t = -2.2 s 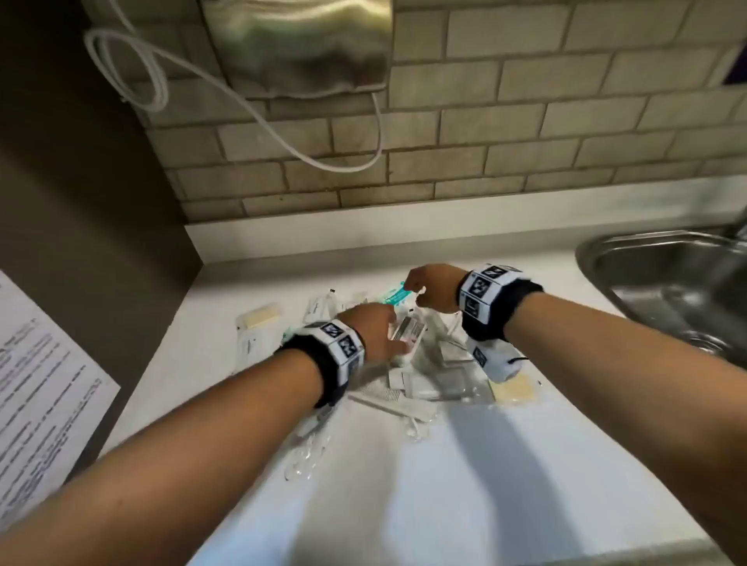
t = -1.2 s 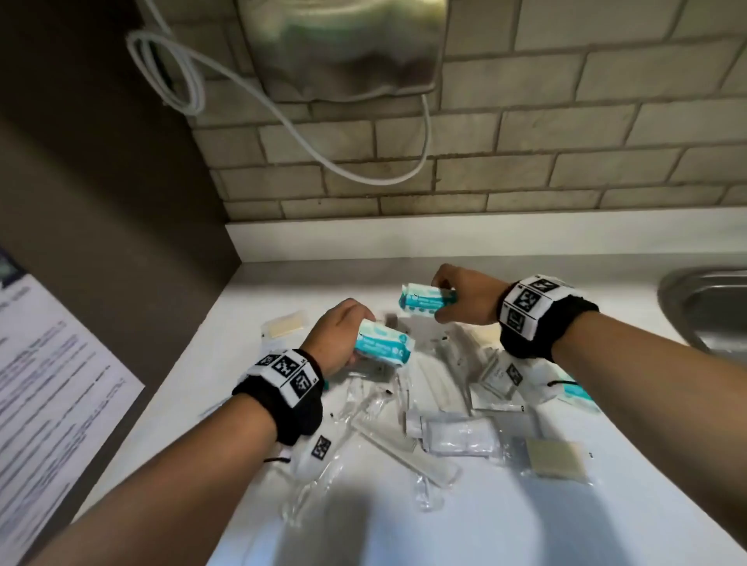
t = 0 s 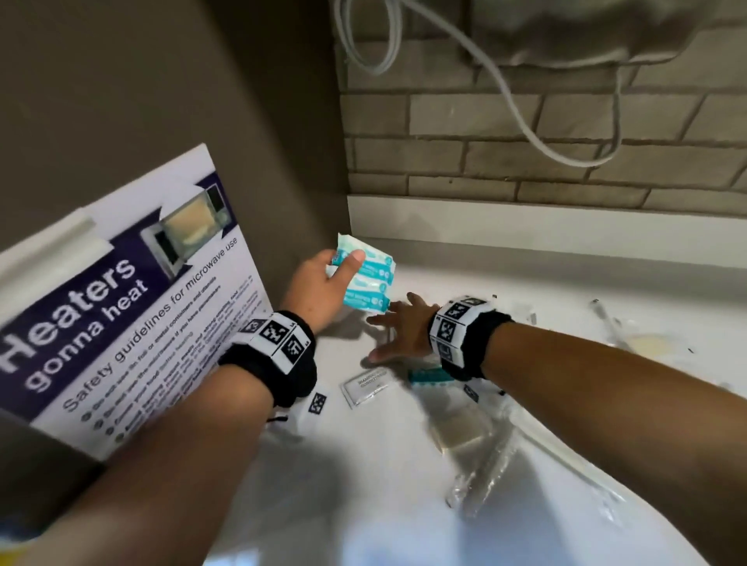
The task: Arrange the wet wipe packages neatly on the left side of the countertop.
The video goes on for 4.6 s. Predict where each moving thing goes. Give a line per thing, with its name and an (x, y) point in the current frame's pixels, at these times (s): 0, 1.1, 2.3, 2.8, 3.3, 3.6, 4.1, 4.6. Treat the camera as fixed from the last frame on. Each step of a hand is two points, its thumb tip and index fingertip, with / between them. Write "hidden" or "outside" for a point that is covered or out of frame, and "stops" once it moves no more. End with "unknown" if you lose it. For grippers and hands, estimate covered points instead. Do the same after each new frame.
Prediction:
teal wet wipe pack: (365, 259) (382, 307) (391, 296) (388, 302) stops
teal wet wipe pack: (365, 295) (379, 336) (388, 319) (381, 320) stops
teal wet wipe pack: (430, 376) hidden (503, 404) (456, 356) hidden hidden hidden (377, 339)
square soap in clear wrapper: hidden (424, 352) (443, 339) stops
left hand: (359, 246)/(355, 259) (373, 294)/(371, 318) (376, 287)/(359, 295) (377, 298)/(354, 312) unknown
right hand: (362, 362)/(368, 317) (420, 373)/(420, 348) (514, 418)/(476, 365) (454, 374)/(452, 346) unknown

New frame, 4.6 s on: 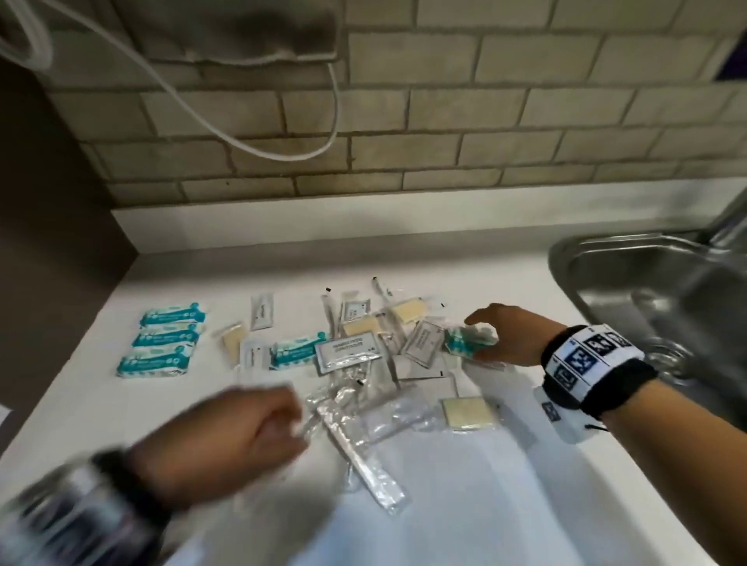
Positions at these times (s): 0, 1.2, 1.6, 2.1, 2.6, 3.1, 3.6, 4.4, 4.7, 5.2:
teal wet wipe pack: (154, 362) (154, 362) (154, 362) (154, 362) (154, 362) (154, 362) (154, 362) (154, 362) (154, 362) (134, 363)
teal wet wipe pack: hidden (250, 353) (127, 397) (142, 398) (124, 391) stops
teal wet wipe pack: (298, 350) (174, 362) (115, 420) (148, 422) (147, 424) (138, 421) stops

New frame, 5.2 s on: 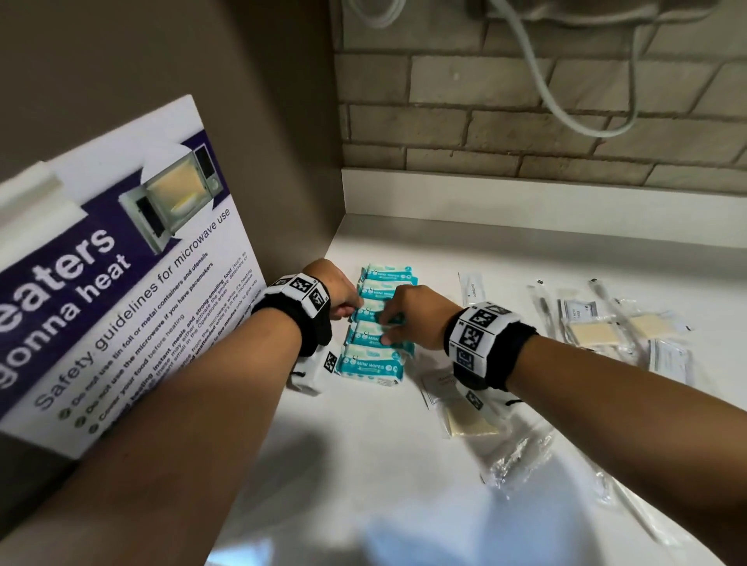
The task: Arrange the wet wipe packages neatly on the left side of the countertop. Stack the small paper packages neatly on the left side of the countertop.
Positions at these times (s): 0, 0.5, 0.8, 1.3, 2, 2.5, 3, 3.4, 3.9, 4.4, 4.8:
teal wet wipe pack: (371, 337) (371, 337) (364, 333) (357, 337) (355, 336) (354, 339) (357, 336) stops
teal wet wipe pack: (371, 365) (371, 365) (371, 365) (359, 364) (357, 364) (358, 367) (349, 362) (343, 358) stops
white shampoo sachet: (578, 310) (578, 310) (578, 310) (578, 310) (578, 310) (578, 310) (578, 310) (602, 322) (638, 338) (682, 359) (687, 360)
white shampoo sachet: (670, 359) (670, 359) (670, 359) (670, 359) (670, 359) (670, 359) (670, 359) (670, 359) (670, 359) (670, 359) (682, 369)
white shampoo sachet: hidden hidden hidden hidden hidden hidden hidden (574, 377) (613, 364) (705, 306) (683, 367)
left hand: (363, 305)/(358, 304) (360, 306)/(354, 307) (369, 296)/(363, 287) (377, 311)/(384, 276) (376, 314)/(382, 279) (372, 316)/(379, 282) (534, 288)/(534, 275) (609, 320)/(568, 312) (611, 298)/(600, 291) (696, 359)/(688, 348) (680, 419)/(663, 419)
right hand: (380, 341)/(381, 326) (375, 339)/(374, 321) (366, 346)/(363, 328) (375, 380)/(360, 355) (374, 375)/(360, 350) (377, 379)/(359, 351) (560, 366)/(540, 345) (595, 384)/(570, 360) (626, 375)/(613, 361) (718, 318)/(703, 302) (688, 366)/(694, 362)

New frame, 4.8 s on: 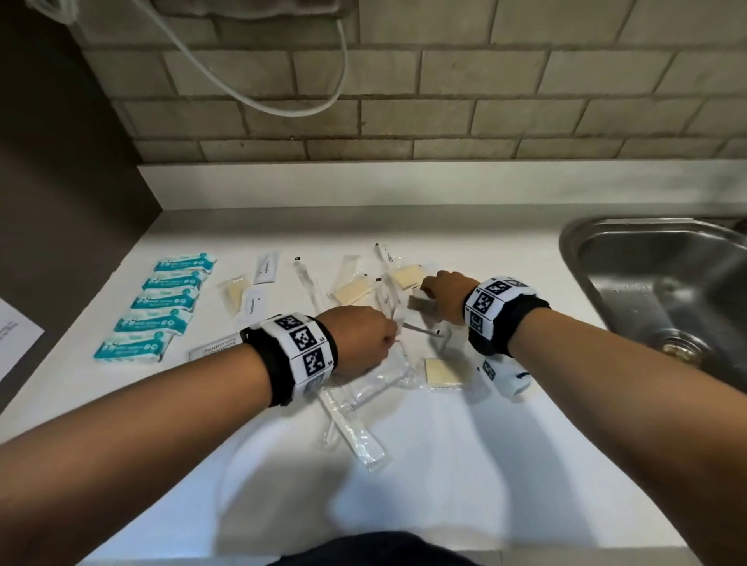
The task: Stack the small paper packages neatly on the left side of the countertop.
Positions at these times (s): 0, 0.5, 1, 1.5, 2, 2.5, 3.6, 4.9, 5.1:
white shampoo sachet: (212, 349) (212, 349) (212, 349) (212, 349) (212, 349) (212, 349) (212, 349) (206, 282) (204, 284)
white shampoo sachet: (385, 294) (393, 295) (400, 296) (354, 306) (287, 305) (254, 297) (192, 295) hidden hidden
white shampoo sachet: (436, 309) (441, 316) (453, 274) (411, 285) (341, 291) (300, 285) (249, 291) hidden hidden
white shampoo sachet: (421, 305) (434, 272) (450, 231) (427, 243) (337, 248) (286, 248) hidden hidden hidden
left hand: (384, 344)/(382, 348) (396, 377)/(370, 366) (399, 289)/(410, 290) (371, 279)/(372, 279) (302, 265)/(311, 282) (260, 300)/(274, 281) (206, 264)/(228, 265) (176, 279)/(195, 266) (196, 256)/(210, 267)
right hand: (420, 303)/(433, 299) (437, 330)/(440, 302) (437, 259)/(441, 256) (405, 274)/(417, 269) (325, 278)/(318, 256) (279, 282)/(279, 266) (196, 259)/(226, 271) (217, 301)/(213, 277) (214, 302)/(219, 275)

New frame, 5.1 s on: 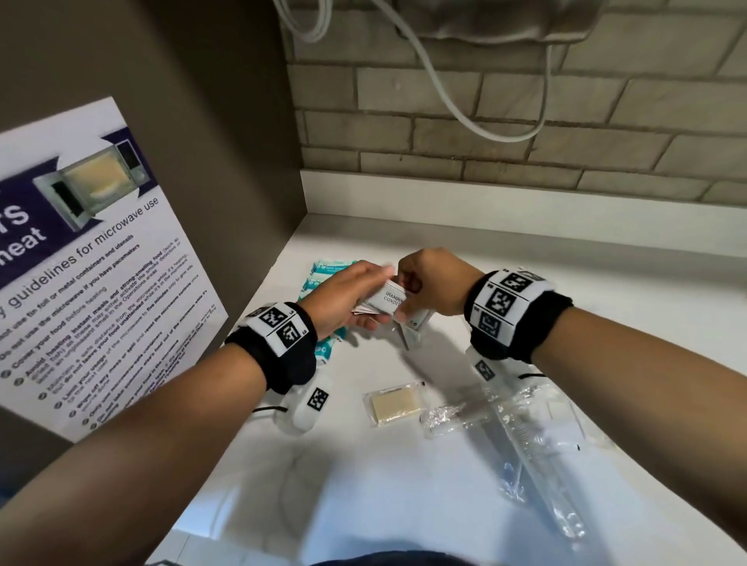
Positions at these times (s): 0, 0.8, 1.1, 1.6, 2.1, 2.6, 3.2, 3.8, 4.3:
white shampoo sachet: (385, 298) (367, 268) (371, 249) (395, 259) (404, 281) (409, 294) (412, 297) (415, 302) (408, 276)
square soap in clear wrapper: (394, 404) (389, 341) (392, 298) (393, 364) (405, 374) stops
square soap in clear wrapper: hidden (388, 300) (388, 312) (380, 348) (388, 356) stops
left hand: (391, 270)/(394, 282) (358, 258)/(360, 251) (361, 240)/(364, 234) (388, 251)/(389, 247) (404, 274)/(403, 260) (410, 291)/(408, 282) (397, 308)/(398, 300) (396, 304)/(399, 297) (388, 277)/(385, 262)
right hand: (397, 317)/(408, 292) (391, 360)/(396, 330) (392, 317)/(405, 288) (410, 372)/(383, 346) (414, 311)/(416, 257) (419, 308)/(422, 293) (428, 314)/(430, 299) (432, 311)/(433, 301) (428, 294)/(439, 287)

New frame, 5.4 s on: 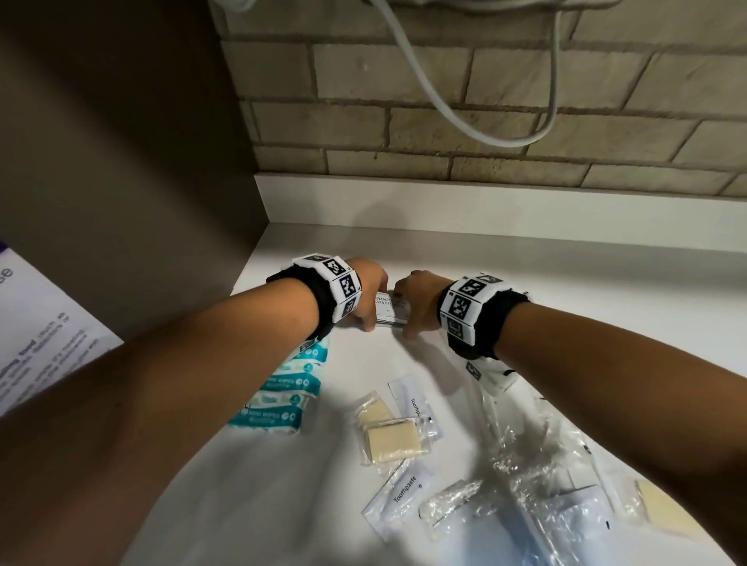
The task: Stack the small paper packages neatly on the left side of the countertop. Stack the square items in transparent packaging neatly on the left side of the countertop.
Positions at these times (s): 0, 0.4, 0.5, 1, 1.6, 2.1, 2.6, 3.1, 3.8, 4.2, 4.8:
square soap in clear wrapper: (515, 365) (515, 365) (515, 365) (515, 365) (515, 365) (515, 365) (545, 366) (574, 354) (648, 398) (626, 377) (613, 396)
square soap in clear wrapper: hidden hidden hidden hidden hidden hidden (593, 348) (643, 378) (621, 372) (721, 517) hidden
left hand: (370, 332)/(378, 305) (365, 332)/(375, 305) (363, 332)/(374, 309) (365, 331)/(372, 310) (367, 326)/(377, 303) (418, 299)/(414, 268) (524, 374)/(496, 353) (539, 341)/(550, 321) (600, 375)/(605, 347) (584, 358)/(592, 330) (564, 372)/(573, 339)
right hand: (400, 337)/(399, 308) (401, 334)/(406, 310) (401, 335)/(404, 311) (402, 334)/(405, 310) (401, 332)/(404, 311) (476, 298)/(469, 267) (590, 362)/(566, 334) (641, 377)/(632, 358) (612, 378)/(592, 340) (698, 484)/(671, 477) (719, 545)/(673, 498)

